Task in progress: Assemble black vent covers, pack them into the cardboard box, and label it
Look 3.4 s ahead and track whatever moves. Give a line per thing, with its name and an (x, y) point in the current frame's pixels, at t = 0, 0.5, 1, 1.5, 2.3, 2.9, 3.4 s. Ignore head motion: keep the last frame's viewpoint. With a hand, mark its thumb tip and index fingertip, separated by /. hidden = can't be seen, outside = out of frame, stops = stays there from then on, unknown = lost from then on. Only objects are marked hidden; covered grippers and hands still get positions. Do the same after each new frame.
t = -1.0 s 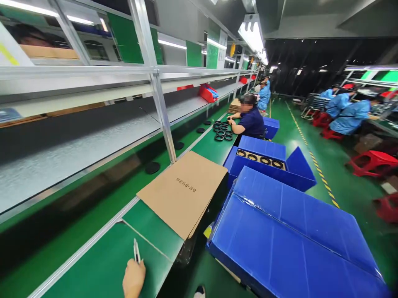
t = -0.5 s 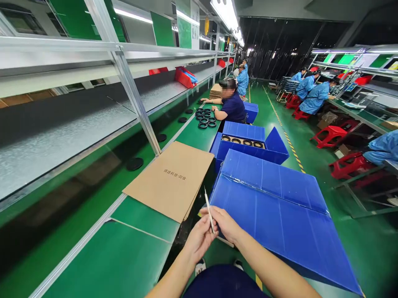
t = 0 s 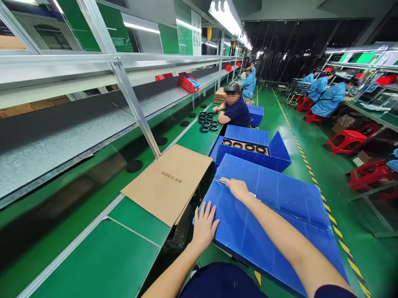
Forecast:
silver utility knife: (225, 184) (255, 188) (344, 219) (382, 229) (378, 272) (244, 170) (201, 166)
left hand: (218, 221)/(217, 207) (216, 220)/(217, 206) (211, 219)/(216, 211) (216, 213)/(216, 202) (220, 209)/(215, 200) (212, 195)/(211, 190) (208, 197)/(209, 191)
right hand: (229, 184)/(223, 179) (255, 192)/(250, 194) (336, 223)/(325, 222) (369, 236)/(352, 225) (369, 277)/(346, 262) (252, 174)/(245, 177) (214, 168)/(212, 176)

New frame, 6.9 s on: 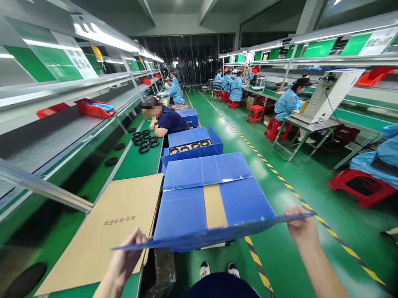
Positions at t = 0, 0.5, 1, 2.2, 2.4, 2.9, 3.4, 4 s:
blue corrugated plastic box: (208, 203) (215, 225) (215, 214) (208, 203) (205, 201) (209, 201) (215, 207) (217, 209)
right hand: (295, 204)/(296, 215) (303, 235)/(305, 246) unknown

